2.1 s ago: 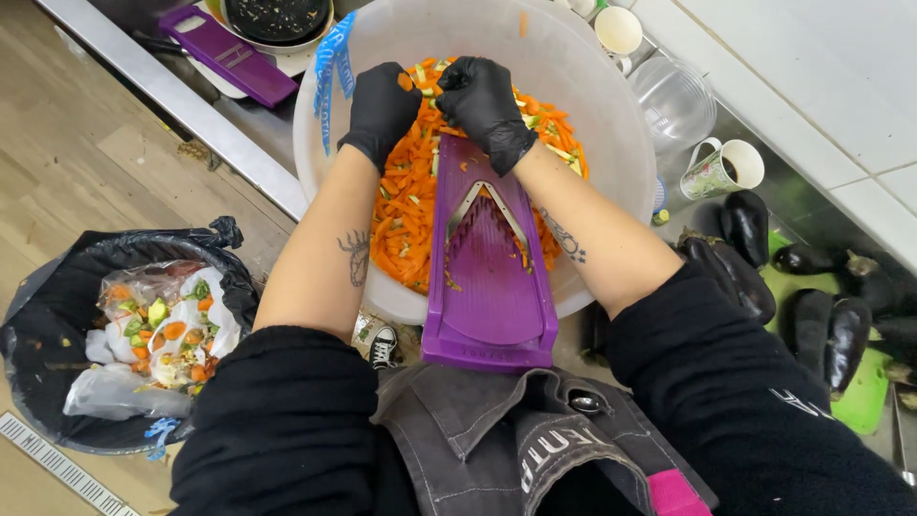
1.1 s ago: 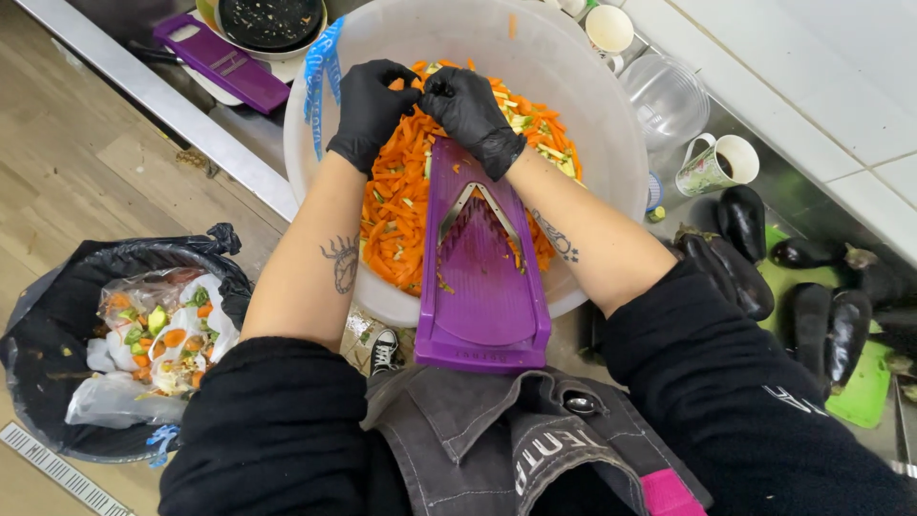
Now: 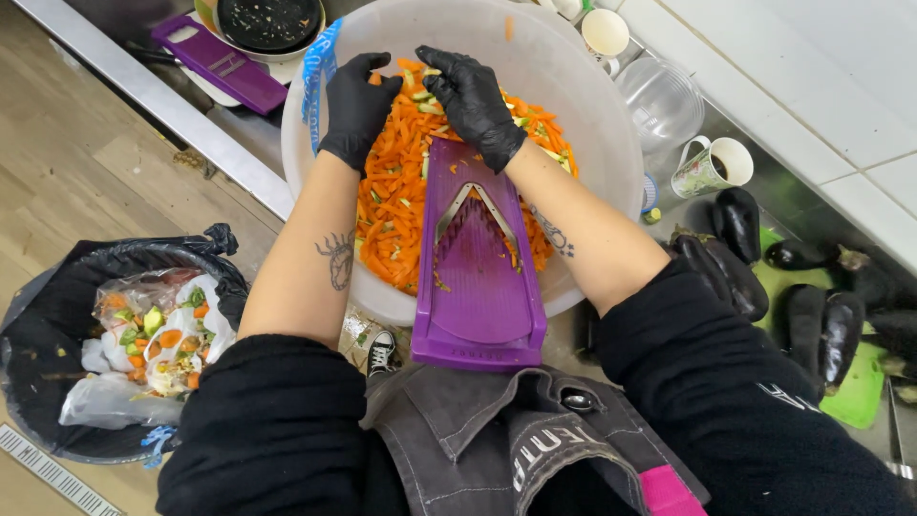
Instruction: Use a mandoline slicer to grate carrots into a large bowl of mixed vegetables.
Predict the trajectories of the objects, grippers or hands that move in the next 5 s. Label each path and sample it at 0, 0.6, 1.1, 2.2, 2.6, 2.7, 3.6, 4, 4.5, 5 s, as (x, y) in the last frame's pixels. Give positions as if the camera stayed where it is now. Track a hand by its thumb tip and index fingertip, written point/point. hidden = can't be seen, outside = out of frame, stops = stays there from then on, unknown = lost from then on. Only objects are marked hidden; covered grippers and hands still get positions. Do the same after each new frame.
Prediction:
purple mandoline slicer: (476, 254) (476, 254) (476, 254) (476, 254) (476, 254) (476, 254) (483, 237) (490, 242) (496, 243) (499, 245)
thick peeled carrot: hidden hidden hidden hidden hidden hidden (692, 219) (528, 225) (497, 200) (495, 223)
small carrot slice: (377, 79) (411, 94) hidden hidden hidden hidden hidden hidden hidden hidden
left hand: (397, 84)/(389, 62) (410, 74)/(415, 42) (415, 90)/(400, 85) (407, 96)/(389, 102) (372, 94)/(382, 80) (376, 90)/(384, 76) (488, 336)/(518, 290) (496, 340)/(516, 294) (502, 339)/(521, 302) (506, 342)/(519, 304)
right hand: (438, 81)/(427, 57) (406, 111)/(403, 113) (424, 97)/(430, 101) (689, 182)/(687, 176) (554, 255)/(559, 251) (549, 249)/(555, 245) (695, 219)/(706, 194) (517, 228)/(538, 189) (491, 197)/(509, 178) (488, 220)/(501, 201)

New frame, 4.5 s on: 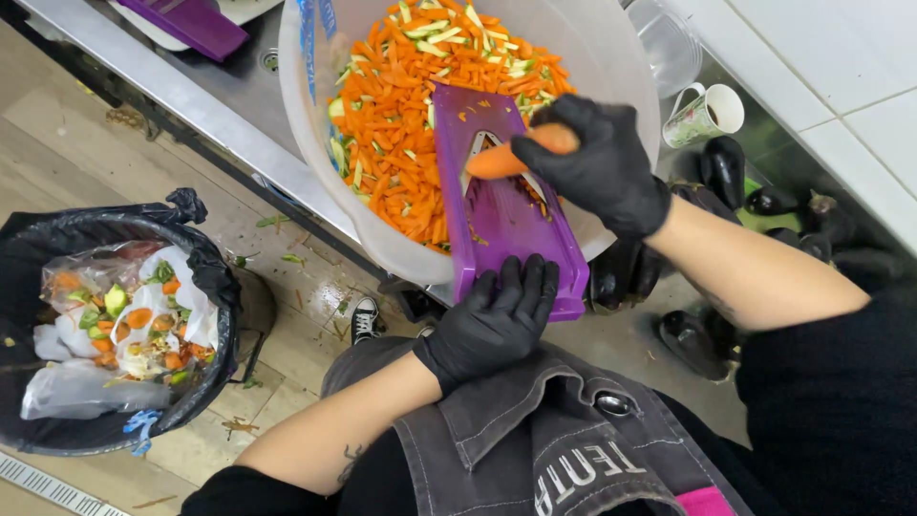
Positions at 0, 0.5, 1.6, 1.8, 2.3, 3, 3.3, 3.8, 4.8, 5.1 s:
thick peeled carrot: (521, 152) (522, 176) (488, 131) (501, 171) (479, 113) (502, 114) (519, 202) (485, 143) (487, 123) (508, 189)
right hand: (516, 148)/(535, 127) (515, 174)/(529, 153) (474, 149)/(495, 137) (493, 179)/(500, 164) (467, 128)/(485, 120) (491, 112)/(499, 83) (519, 200)/(526, 169) (479, 132)/(487, 109) (481, 108)/(488, 82) (495, 195)/(512, 168)

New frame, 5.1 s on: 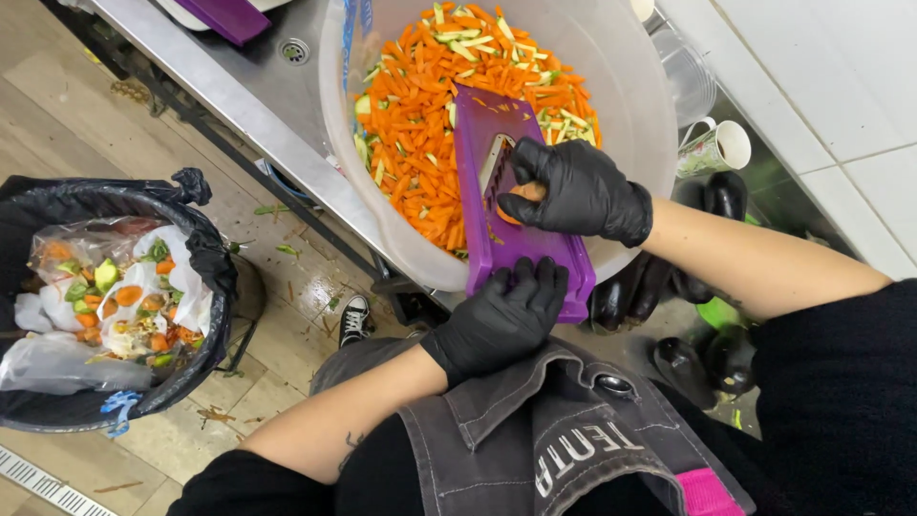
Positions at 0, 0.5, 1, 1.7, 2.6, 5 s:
purple mandoline slicer: (516, 202) (518, 203) (520, 201) (518, 198) (519, 205) (504, 54)
thick peeled carrot: (520, 201) (491, 105) (496, 142) (504, 201) (515, 142) hidden
left hand: (536, 307)/(554, 264) (538, 303)/(555, 262) (537, 302)/(554, 262) (535, 300)/(554, 261) (536, 306)/(553, 263) (471, 32)/outside
right hand: (507, 205)/(526, 181) (489, 85)/(495, 80) (480, 122)/(486, 109) (484, 173)/(501, 175) (519, 156)/(516, 124) (841, 163)/(877, 159)

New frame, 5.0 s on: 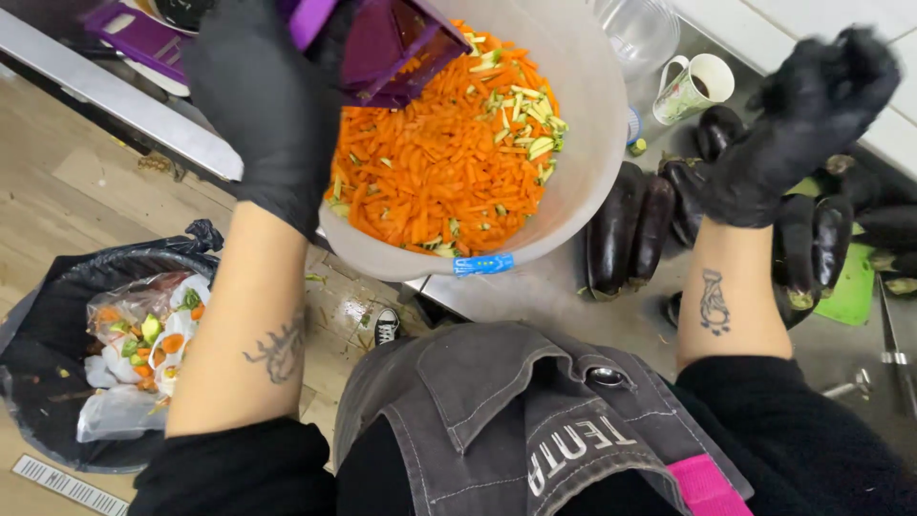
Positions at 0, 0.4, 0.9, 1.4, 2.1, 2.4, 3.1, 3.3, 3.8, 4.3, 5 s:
purple mandoline slicer: (375, 43) (383, 26) (438, 134) (443, 156) (461, 161) (484, 201) (484, 202) (483, 196) (494, 210) (488, 201) (488, 200)
slender peeled carrot: hidden hidden (591, 260) (699, 207) (671, 149) (628, 161) (480, 204) (447, 144) (482, 232) hidden hidden
left hand: (336, 31)/outside (291, 22)/outside (388, 137)/(401, 109) (396, 175)/(410, 138) (462, 203)/(464, 181) (502, 300)/(509, 264) (523, 309)/(518, 273) (521, 304)/(518, 269) (530, 309)/(525, 273) (529, 301)/(524, 267) (531, 295)/(526, 265)
right hand: (796, 57)/(835, 43) (532, 225)/(536, 213) (583, 221)/(582, 196) (709, 190)/(698, 174) (705, 138)/(712, 123) (667, 123)/(657, 121) (501, 216)/(502, 194) (466, 168)/(485, 159) (488, 206)/(501, 198) (454, 166)/(460, 153) (455, 161)/(462, 145)

